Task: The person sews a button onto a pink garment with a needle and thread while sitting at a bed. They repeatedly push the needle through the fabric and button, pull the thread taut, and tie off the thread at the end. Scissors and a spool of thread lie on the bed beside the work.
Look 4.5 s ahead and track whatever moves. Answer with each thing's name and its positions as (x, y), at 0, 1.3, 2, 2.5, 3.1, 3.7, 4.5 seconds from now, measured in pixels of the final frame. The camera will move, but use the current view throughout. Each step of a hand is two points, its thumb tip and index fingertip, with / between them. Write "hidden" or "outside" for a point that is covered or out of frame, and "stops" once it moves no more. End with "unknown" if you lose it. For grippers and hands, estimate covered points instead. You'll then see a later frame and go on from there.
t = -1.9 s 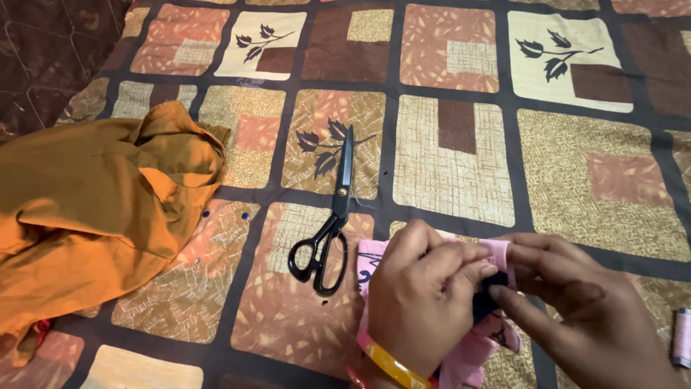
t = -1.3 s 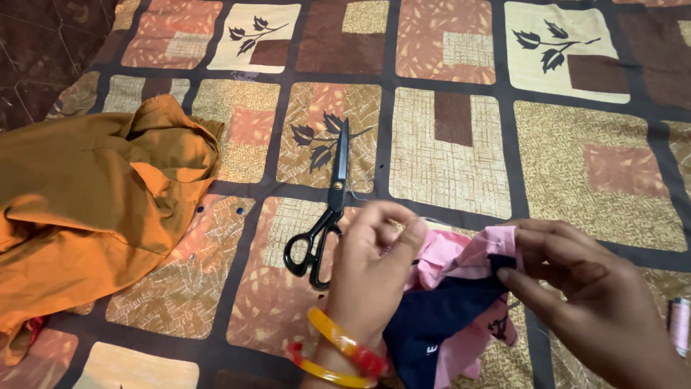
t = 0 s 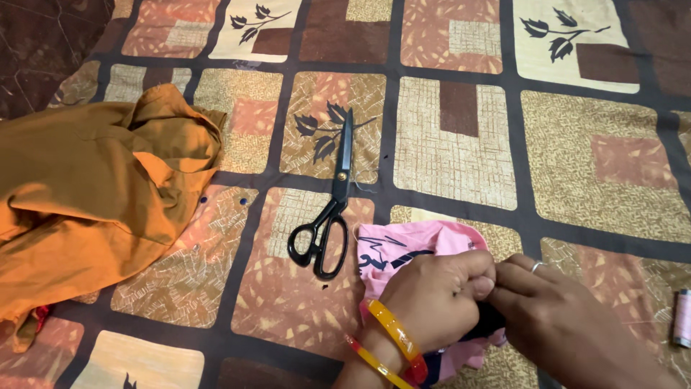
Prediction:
pink and navy garment: (443, 286) (455, 280) (449, 270) (450, 271) (449, 273) (447, 275) (463, 296)
sewing needle with thread: hidden (514, 243) (527, 241) (524, 243) (536, 250) (530, 250) (505, 253)
left hand: (480, 284)/(481, 285) (509, 253)/(502, 245) (513, 263)/(525, 244) (510, 270)/(520, 245) (522, 267)/(530, 249) (536, 263)/(512, 278) (459, 258)/(456, 266)
right hand: (512, 318)/(488, 293) (548, 252)/(525, 243) (558, 245)/(526, 236) (548, 247)/(529, 240) (557, 252)/(530, 246) (533, 272)/(525, 265) (509, 287)/(505, 266)

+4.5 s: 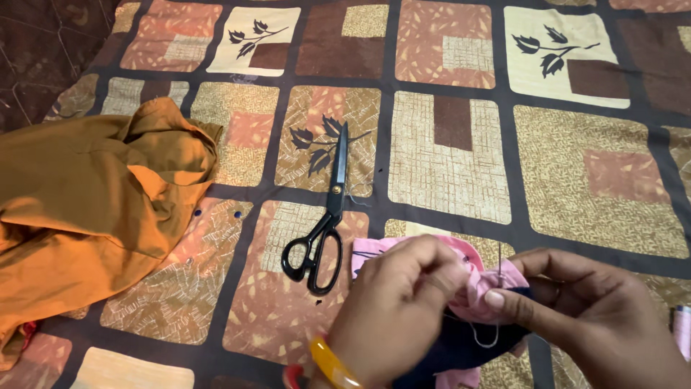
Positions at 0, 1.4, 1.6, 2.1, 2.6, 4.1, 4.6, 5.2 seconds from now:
pink and navy garment: (459, 308) (473, 329) (460, 313) (473, 326) (484, 308) (472, 311) (470, 313) (441, 306)
sewing needle with thread: (500, 265) hidden hidden hidden (498, 276) hidden hidden (309, 265)
left hand: (453, 271)/(451, 278) (471, 273)/(490, 276) (436, 265)/(456, 259) (460, 275)/(478, 269) (468, 276)/(470, 266) (473, 261)/(469, 264) (464, 245)/(466, 254) (293, 209)/(276, 208)
right hand: (505, 299)/(501, 278) (494, 309)/(491, 296) (493, 304)/(489, 291) (483, 311)/(484, 297) (534, 262)/(517, 261) (501, 297)/(491, 288) (502, 310)/(486, 293) (525, 277)/(515, 273)

